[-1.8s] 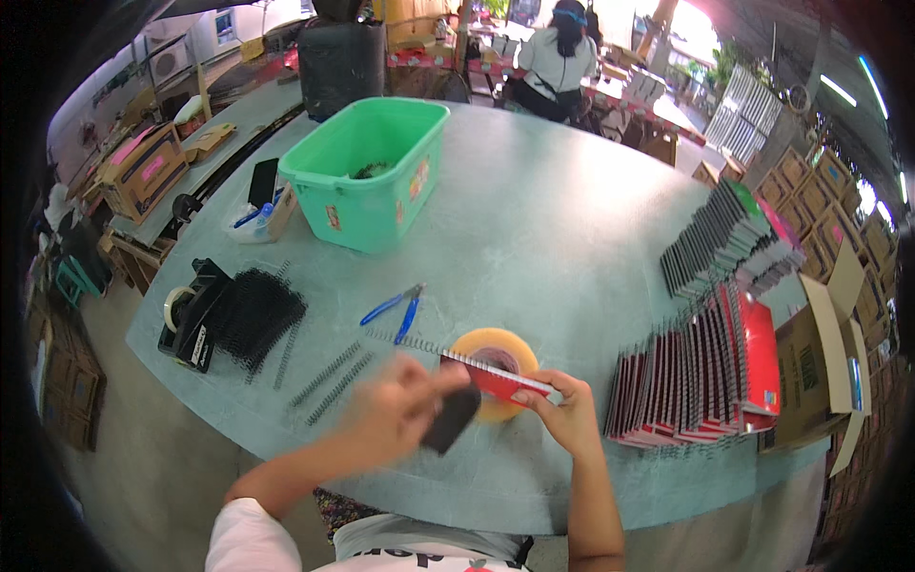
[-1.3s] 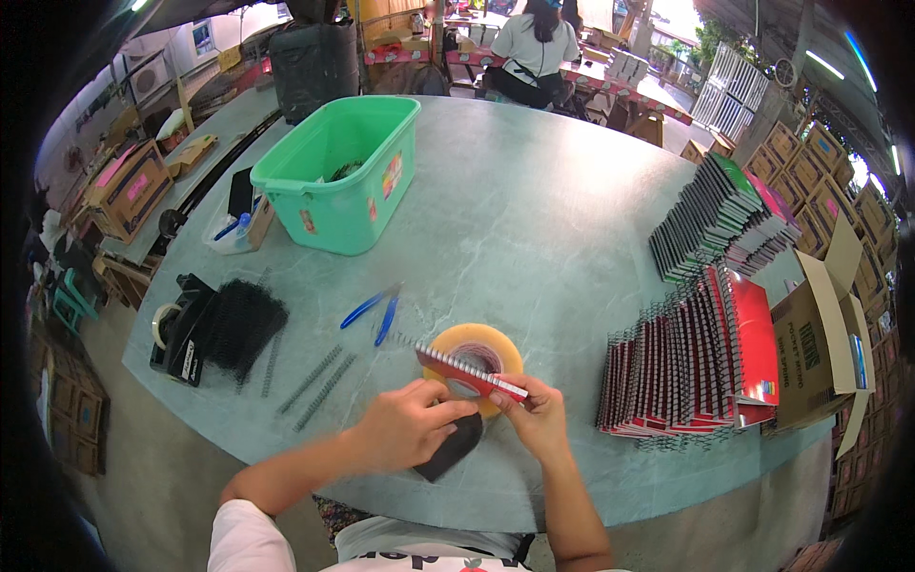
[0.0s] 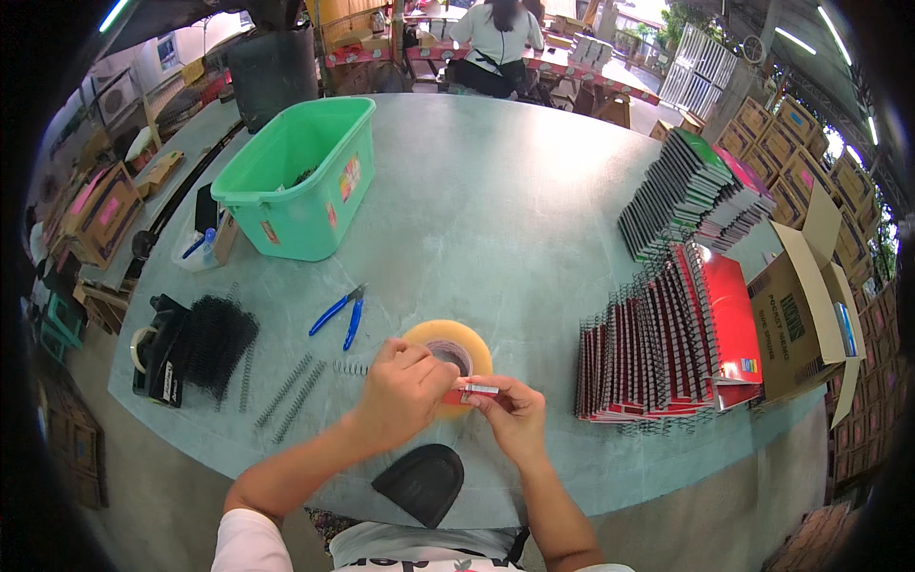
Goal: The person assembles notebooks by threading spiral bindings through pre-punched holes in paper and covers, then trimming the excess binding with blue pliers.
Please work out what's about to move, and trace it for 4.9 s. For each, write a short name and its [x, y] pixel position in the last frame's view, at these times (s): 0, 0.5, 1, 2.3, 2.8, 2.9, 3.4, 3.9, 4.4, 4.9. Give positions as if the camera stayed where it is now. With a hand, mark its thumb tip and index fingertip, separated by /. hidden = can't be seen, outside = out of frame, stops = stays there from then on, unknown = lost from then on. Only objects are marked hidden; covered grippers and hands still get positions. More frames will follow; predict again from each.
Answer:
red spiral notebook: [455, 392] [456, 389] [438, 386] [452, 387] [414, 369] [416, 370] [412, 370] [434, 411] [423, 406] [741, 305]
black spiral binding coil: [396, 375] [398, 370] [406, 372] [428, 373] [423, 360] [425, 360] [419, 359] [413, 399] [428, 393] hidden
left hand: [459, 395]/[455, 378] [466, 402]/[463, 378] outside [446, 389]/[446, 365] [484, 393]/[485, 374] [488, 393]/[484, 378] [478, 399]/[478, 387] [450, 424]/[459, 410] [414, 452]/[404, 422] [399, 406]/[399, 397]
right hand: [472, 397]/[471, 378] [462, 398]/[465, 374] [463, 397]/[467, 376] [475, 388]/[475, 365] [478, 386]/[478, 381] [480, 388]/[479, 382] [472, 394]/[480, 387] [453, 418]/[457, 401] [452, 424]/[466, 369] [765, 291]/[762, 264]

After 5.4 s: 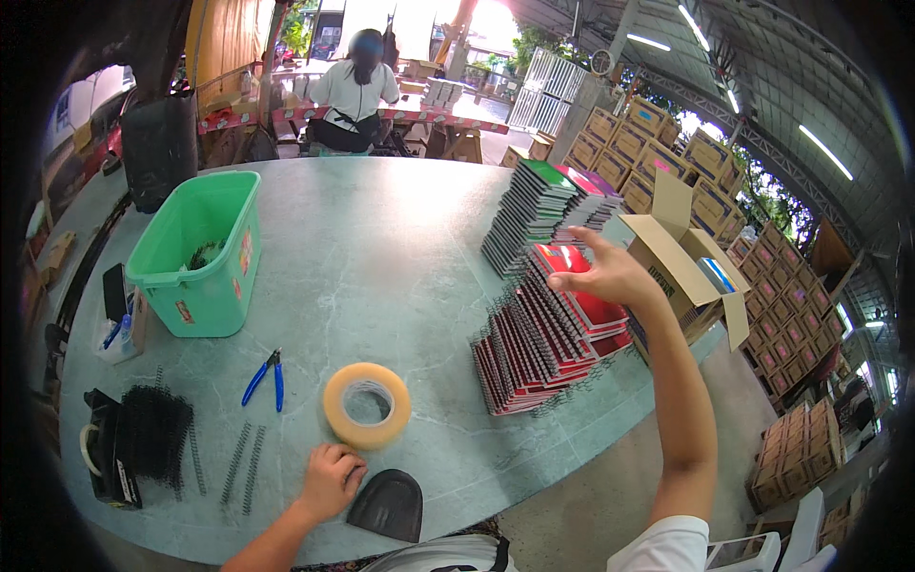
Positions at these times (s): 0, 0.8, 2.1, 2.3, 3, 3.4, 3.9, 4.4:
red spiral notebook: [583, 283] [588, 289] [562, 323] [560, 322] [593, 310] [597, 308] [603, 304] [594, 280]
black rounded pad: [387, 505] [428, 511] [397, 480] stops
stack of red spiral notebooks: [543, 336] [543, 336] [534, 352] [534, 355] [558, 357] [562, 355] stops
left hand: [361, 472]/[360, 466] [426, 498]/[426, 470] [474, 366]/[475, 362] [476, 373]/[465, 374] [462, 335]/[453, 344] [474, 302]/[489, 321] [491, 339]/[485, 345] [435, 357]/[406, 337]
right hand: [549, 285]/[574, 234] [657, 289]/[643, 276] unknown

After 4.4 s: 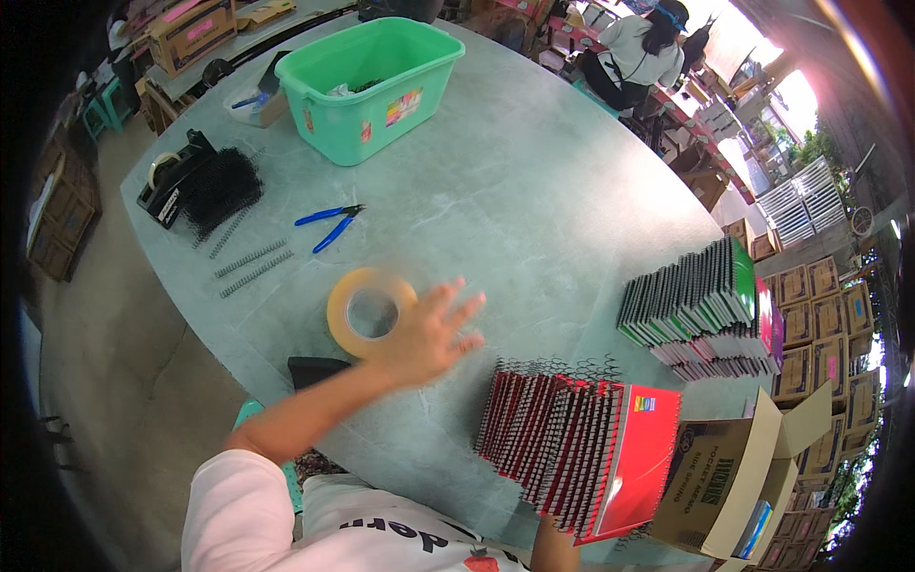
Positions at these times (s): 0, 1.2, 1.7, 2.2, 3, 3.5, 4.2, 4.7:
blue-handled pliers: [333, 222] [423, 383] [487, 351] [495, 355] [475, 354] [480, 356] [483, 355] [485, 362]
left hand: [468, 332]/[465, 290] [436, 398]/[441, 378] [498, 375]/[495, 368] [494, 371]/[488, 364] [466, 367]/[466, 359] [467, 360]/[469, 351] stops

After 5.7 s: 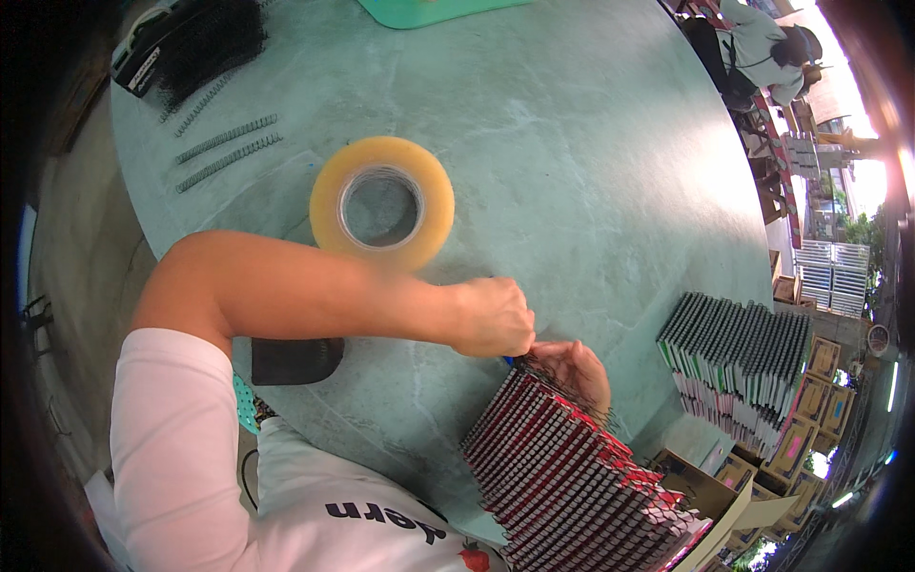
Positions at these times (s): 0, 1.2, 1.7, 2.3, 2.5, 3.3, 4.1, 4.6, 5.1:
left hand: [494, 335]/[488, 326] [500, 333]/[501, 324] [498, 344]/[502, 336] [495, 348]/[497, 340] [493, 346]/[494, 337] [501, 346]/[498, 339] [490, 349]/[488, 342] [501, 346]/[502, 337] [504, 345]/[504, 336]
right hand: [585, 346]/[541, 344] [589, 350]/[546, 348] [584, 348]/[541, 349] [577, 344]/[537, 349] [579, 345]/[539, 349] [578, 343]/[536, 349] [573, 349]/[538, 351] [573, 350]/[539, 355] [567, 357]/[535, 359]

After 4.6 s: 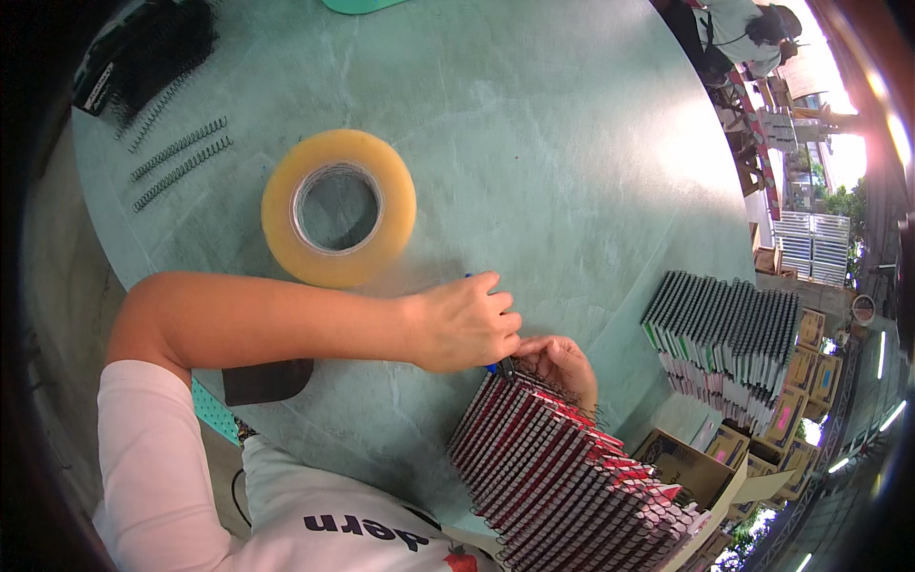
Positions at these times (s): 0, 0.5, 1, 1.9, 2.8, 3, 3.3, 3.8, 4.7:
blue-handled pliers: [495, 357] [492, 354] [494, 358] [501, 355] [502, 360] [500, 364] [509, 358] [504, 369] [515, 357]
left hand: [479, 343]/[480, 335] [483, 342]/[482, 333] [482, 342]/[478, 333] [493, 342]/[496, 335] [497, 347]/[494, 336] [486, 347]/[485, 336] [493, 345]/[497, 336] [490, 348]/[489, 339] [509, 348]/[517, 339]
right hand: [556, 342]/[521, 349] [550, 350]/[516, 354] [544, 355]/[519, 354] [543, 355]/[520, 357] [548, 352]/[520, 358] [549, 356]/[520, 359] [547, 356]/[523, 360] [552, 353]/[519, 361] [552, 345]/[519, 355]

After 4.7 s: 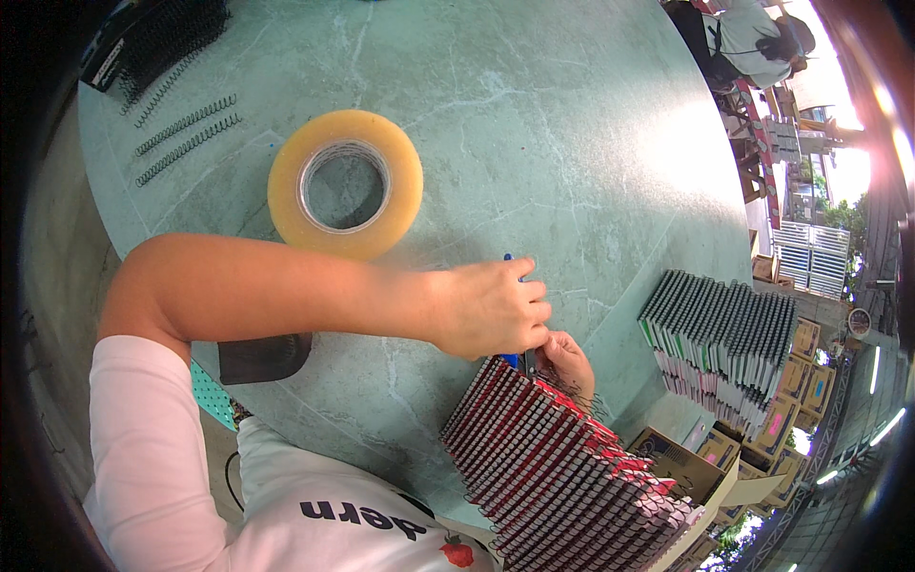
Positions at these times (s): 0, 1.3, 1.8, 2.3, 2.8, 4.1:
blue-handled pliers: [515, 346] [518, 370] [530, 360] [521, 372] [523, 375] [429, 341]
bunch of black coil offcuts: [549, 366] [552, 369] [553, 371] [555, 373] [556, 369] [519, 351]
left hand: [510, 337]/[518, 327] [502, 348]/[507, 339] [516, 345]/[534, 338] [507, 353]/[527, 340] [507, 354]/[523, 341] [423, 348]/[438, 318]
right hand: [552, 336]/[519, 346] [561, 338]/[527, 351] [563, 341]/[538, 338] [565, 340]/[528, 349] [576, 336]/[537, 347] [534, 355]/[521, 364]

